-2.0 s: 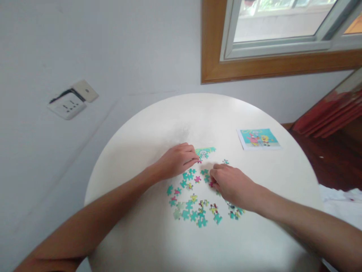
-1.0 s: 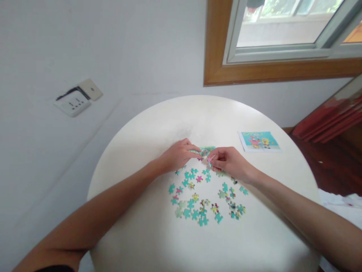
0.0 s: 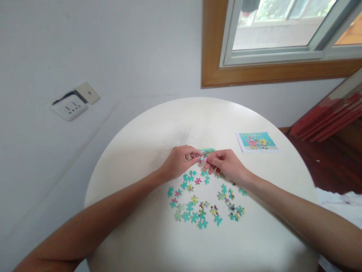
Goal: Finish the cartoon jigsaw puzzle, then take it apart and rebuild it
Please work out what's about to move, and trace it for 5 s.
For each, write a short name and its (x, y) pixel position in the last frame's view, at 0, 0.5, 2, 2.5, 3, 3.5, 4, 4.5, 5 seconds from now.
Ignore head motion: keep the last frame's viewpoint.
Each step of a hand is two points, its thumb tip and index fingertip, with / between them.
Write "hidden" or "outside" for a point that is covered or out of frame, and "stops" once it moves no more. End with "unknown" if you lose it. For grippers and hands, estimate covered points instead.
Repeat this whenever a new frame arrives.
pink and light blue puzzle piece: (203, 159) (199, 160) (197, 160) stops
left hand: (200, 159)/(202, 156) (196, 161)/(198, 158) (196, 163)/(198, 161) (190, 158)/(197, 159) (188, 158)/(197, 164) (189, 159)/(198, 164) (187, 150)/(193, 152) stops
right hand: (205, 158)/(206, 167) (209, 155)/(209, 161) (209, 163)/(197, 161) (211, 162)/(199, 161) (214, 160)/(202, 160) (227, 146)/(216, 146) (228, 150)/(222, 151) (227, 163)/(229, 163) (232, 162)/(226, 163)

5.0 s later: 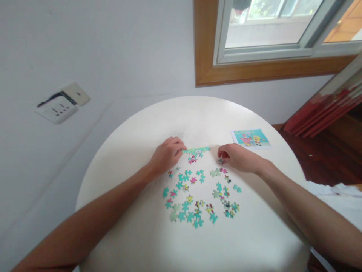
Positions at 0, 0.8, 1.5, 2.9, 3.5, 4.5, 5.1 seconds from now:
dark teal patterned puzzle piece: (221, 162) (218, 160) (214, 160) (220, 162) stops
left hand: (180, 149)/(186, 152) (181, 150)/(187, 152) (182, 150)/(188, 153) (168, 176)/(170, 172) (170, 175)/(168, 171) (175, 194)/(177, 197) (170, 207)/(167, 201)
right hand: (227, 160)/(221, 161) (221, 159)/(218, 160) (217, 158)/(216, 159) (219, 154)/(221, 158) stops

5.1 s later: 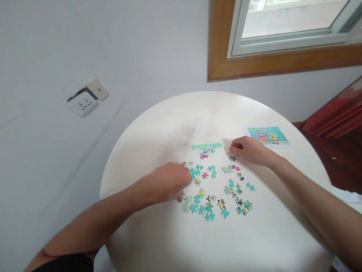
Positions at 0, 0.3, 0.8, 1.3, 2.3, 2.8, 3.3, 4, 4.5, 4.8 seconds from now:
left hand: (182, 198)/(180, 192) (185, 188)/(182, 193) (179, 189)/(180, 193) (184, 182)/(186, 188) (202, 151)/(204, 148) (202, 153)/(204, 151) (193, 146)/(203, 151) (195, 148)/(204, 154) (195, 151)/(201, 154) (183, 178)/(186, 178)
right hand: (231, 149)/(234, 155) (231, 150)/(234, 154) (231, 150)/(234, 154) (231, 149)/(233, 154) (228, 147)/(225, 150) (211, 162)/(206, 160) (216, 155)/(206, 152) (223, 150)/(212, 149) stops

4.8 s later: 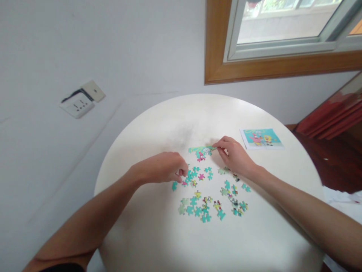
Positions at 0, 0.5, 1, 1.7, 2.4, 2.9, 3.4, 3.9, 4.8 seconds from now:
pink and teal puzzle piece: (185, 183) (184, 183) (184, 183) (200, 161) (202, 161) hidden hidden hidden (206, 159)
left hand: (180, 181)/(183, 180) (180, 183)/(182, 184) (181, 186)/(184, 186) (198, 163)/(196, 169) (200, 158)/(198, 163) (196, 155)/(204, 158) (193, 156)/(205, 159) stops
right hand: (221, 150)/(211, 149) (221, 148)/(213, 148) (220, 150)/(213, 150) (209, 161)/(202, 160) (209, 165)/(205, 168) (214, 156)/(210, 159) (213, 156)/(209, 160) (211, 157)/(207, 161) (212, 161)/(208, 165)

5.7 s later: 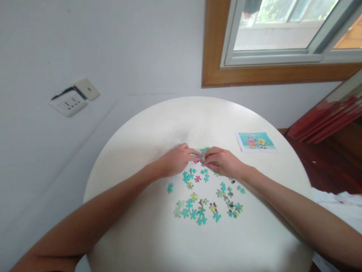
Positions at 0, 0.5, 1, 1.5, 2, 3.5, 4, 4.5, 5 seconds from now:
pink and teal puzzle piece: (204, 163) (204, 164) (208, 163) (214, 173) stops
bright pink puzzle piece: (197, 178) (197, 178) (197, 178) (197, 178) (197, 180) (203, 152) (216, 141) stops
left hand: (188, 159)/(201, 163) (188, 160)/(201, 162) (188, 158)/(201, 161) (198, 182)/(199, 178) (198, 182)/(198, 182) (196, 151)/(197, 152) (203, 171)/(208, 171) (221, 200)/(221, 189) (218, 193)/(216, 190)
right hand: (208, 165)/(204, 168) (206, 166)/(204, 166) (210, 165)/(211, 166) (215, 174)/(219, 176) (212, 164)/(215, 170) (209, 156)/(206, 155) (222, 144)/(220, 145) stops

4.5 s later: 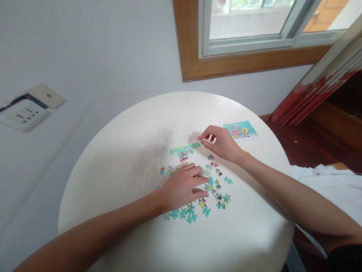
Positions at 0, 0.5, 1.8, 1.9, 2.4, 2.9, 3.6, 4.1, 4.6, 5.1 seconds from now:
bright pink puzzle piece: (200, 138) (200, 138) (191, 187) stops
dark pink patterned puzzle piece: (215, 164) (215, 164) (214, 164) (214, 162) (219, 158) (203, 144) (195, 150) (191, 155) stops
left hand: (209, 196)/(209, 184) (205, 189)/(204, 186) (184, 158)/(187, 153) (184, 157)/(187, 153) (185, 157)/(187, 150) (184, 155)/(190, 152) (177, 155)/(191, 156) stops
right hand: (204, 141)/(202, 142) (205, 140)/(202, 141) (217, 165)/(219, 164) (218, 163)/(218, 163) (224, 159)/(221, 160) (202, 144)/(199, 144) (195, 151)/(192, 152) (195, 156)/(193, 157) stops

